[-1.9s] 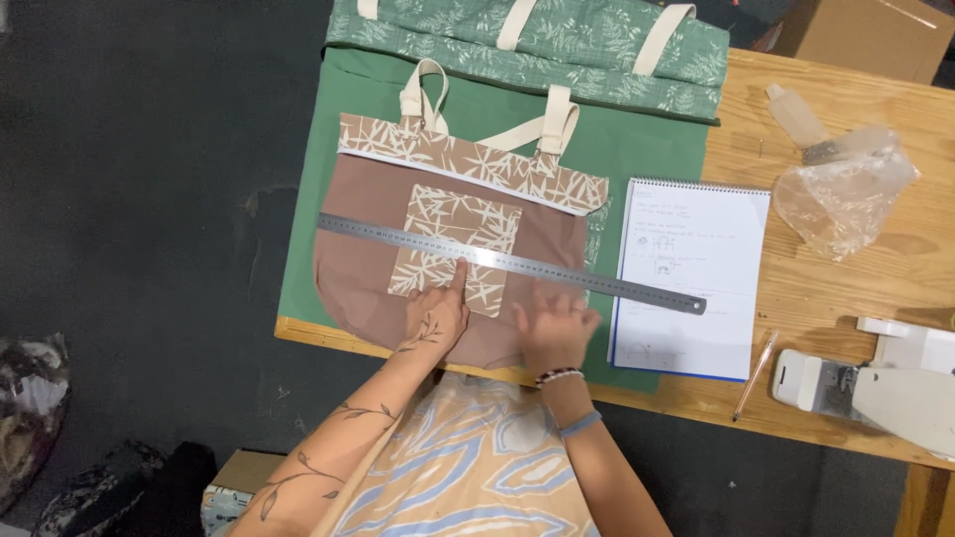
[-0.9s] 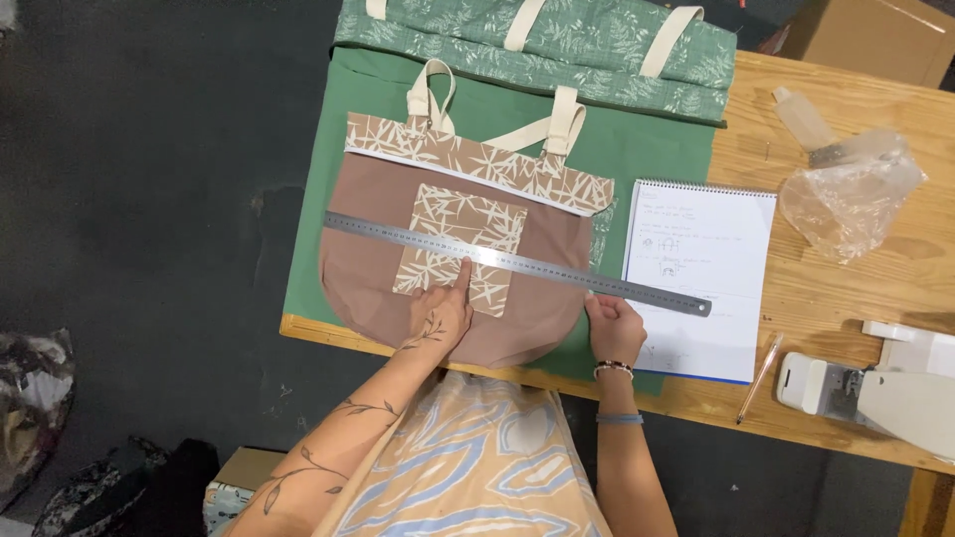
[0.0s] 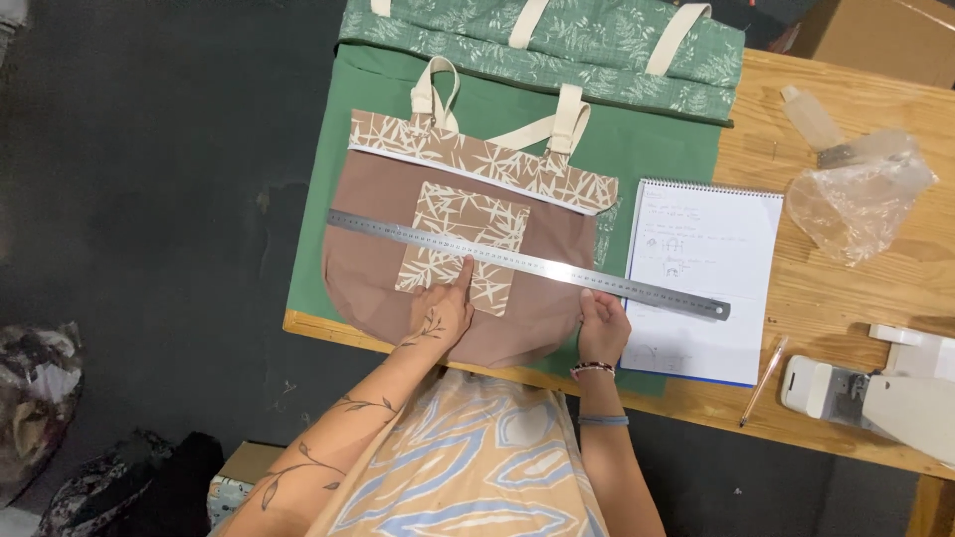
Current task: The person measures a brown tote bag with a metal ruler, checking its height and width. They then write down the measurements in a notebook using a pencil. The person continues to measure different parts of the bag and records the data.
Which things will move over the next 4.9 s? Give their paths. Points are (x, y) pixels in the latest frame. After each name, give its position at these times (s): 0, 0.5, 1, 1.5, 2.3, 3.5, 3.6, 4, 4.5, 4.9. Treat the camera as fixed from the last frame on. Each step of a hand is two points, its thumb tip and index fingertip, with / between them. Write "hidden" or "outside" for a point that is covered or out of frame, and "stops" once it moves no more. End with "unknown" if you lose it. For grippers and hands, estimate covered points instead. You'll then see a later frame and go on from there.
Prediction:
long metal ruler: (522, 263) (528, 265) (522, 262) (517, 258) (546, 260) (527, 295) (526, 293) (534, 289) (518, 283) (518, 283)
left hand: (466, 306)/(466, 261) (467, 307)/(467, 260) (459, 306)/(466, 261) (494, 268)/(492, 250) (583, 252)/(578, 252) (567, 277)/(570, 268) (571, 278)/(574, 270) (575, 273)/(583, 274) (587, 277)/(587, 267) (601, 268)/(605, 263)
right hand: (584, 293)/(587, 293) (582, 291)/(583, 291) (577, 290)/(585, 290) (574, 293)/(582, 297) (637, 286)/(635, 296) (599, 334)/(604, 333) (594, 332)/(598, 331) (616, 329)/(616, 331) (586, 292)/(597, 289) (591, 285)/(594, 277)

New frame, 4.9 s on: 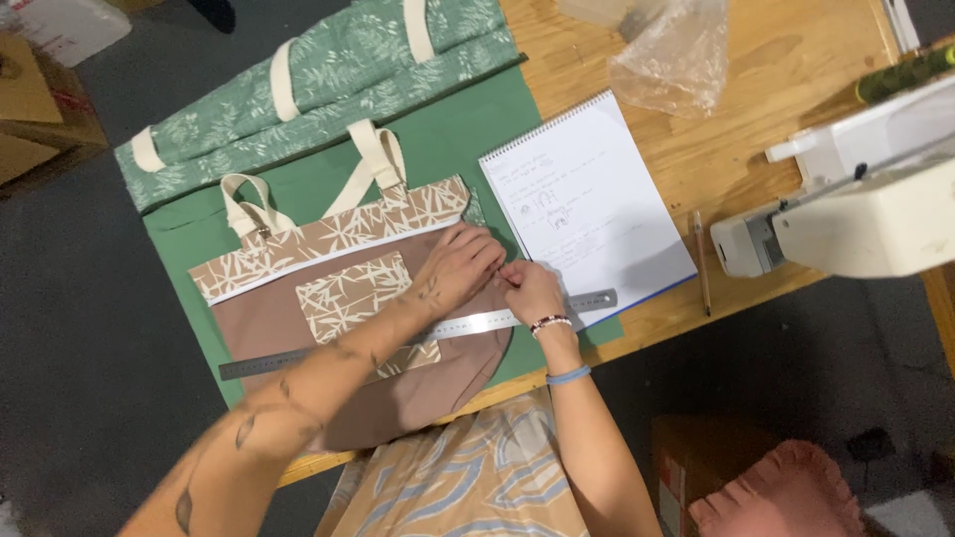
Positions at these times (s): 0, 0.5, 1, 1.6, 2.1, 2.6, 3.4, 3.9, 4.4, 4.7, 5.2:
long metal ruler: (421, 333) (408, 336) (402, 330) (404, 321) (414, 315) (420, 312) (425, 310) (413, 317) stops
left hand: (493, 268)/(493, 262) (370, 351)/(354, 333) (394, 342)/(379, 329) (396, 334)/(380, 323) (400, 361)/(378, 332) (413, 367)/(386, 334) (412, 369)/(390, 336) stops
right hand: (499, 285)/(499, 273) (497, 282)/(503, 275) (501, 285)/(516, 275) (497, 289)/(497, 278) (509, 286)/(508, 275) (518, 277)/(517, 267) (517, 272)/(521, 264) (492, 272)/(503, 268) (489, 278)/(496, 272) (494, 277)/(501, 273) (504, 302)/(500, 278)

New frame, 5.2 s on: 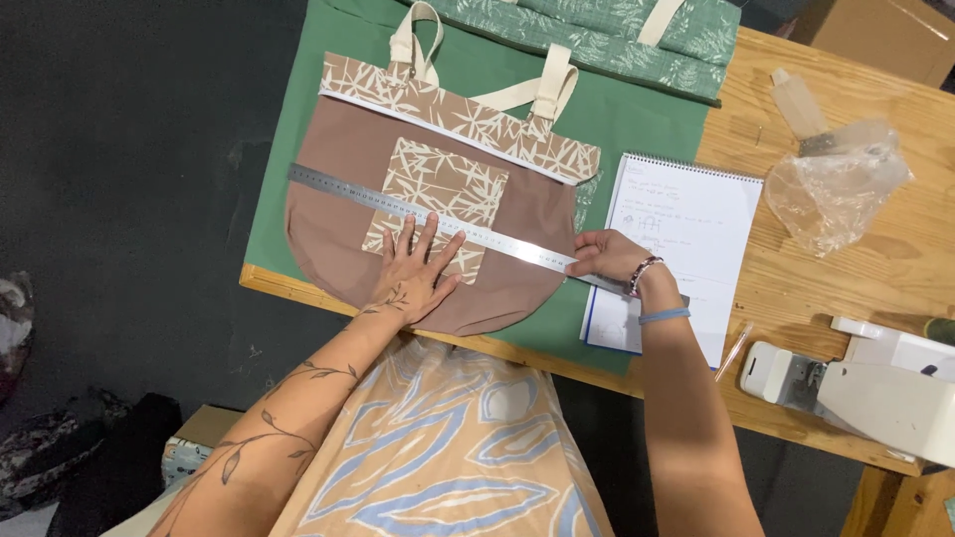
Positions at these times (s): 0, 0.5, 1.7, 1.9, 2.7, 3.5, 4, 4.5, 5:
long metal ruler: (486, 237) (484, 237) (487, 235) (485, 234) (488, 237) (476, 165) (481, 151) (514, 204) (514, 204)
clear orange pen: (734, 351) (734, 351) (734, 351) (734, 351) (734, 351) (734, 351) (734, 351) (736, 405) (681, 389)
left hand: (460, 276)/(463, 235) (459, 276)/(462, 236) (453, 274)/(462, 237) (453, 274)/(462, 236) (452, 276)/(461, 238) (360, 210)/(364, 197) (502, 297)/(515, 293) (575, 365)/(583, 346) (611, 385)/(619, 346)
right hand: (566, 276)/(572, 255) (569, 286)/(565, 261) (574, 283)/(574, 254) (572, 284)/(574, 253) (571, 281)/(572, 253) (503, 247)/(506, 245) (689, 378)/(707, 386) (694, 395)/(694, 393) (647, 351)/(652, 350)

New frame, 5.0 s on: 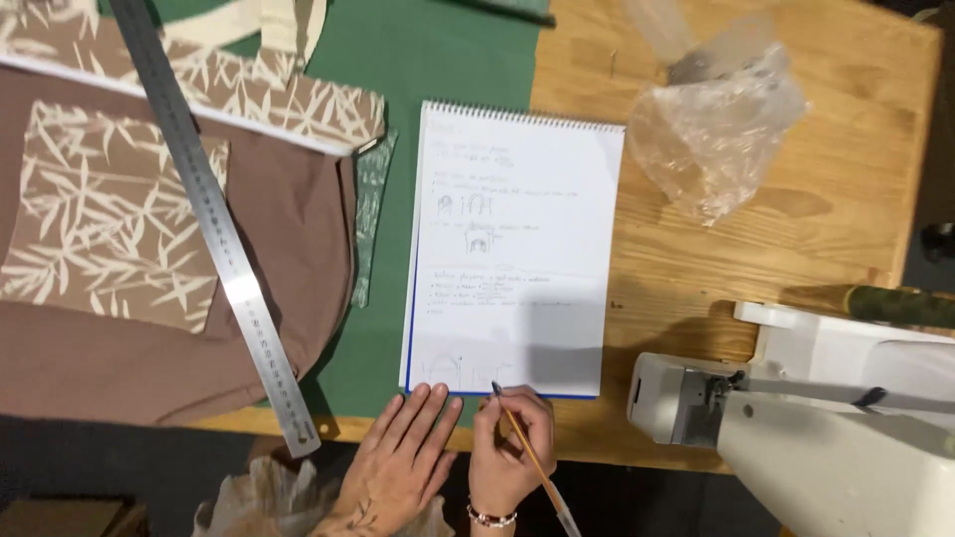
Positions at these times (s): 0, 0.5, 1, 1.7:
left hand: (457, 457)/(458, 401) (441, 448)/(458, 402) stops

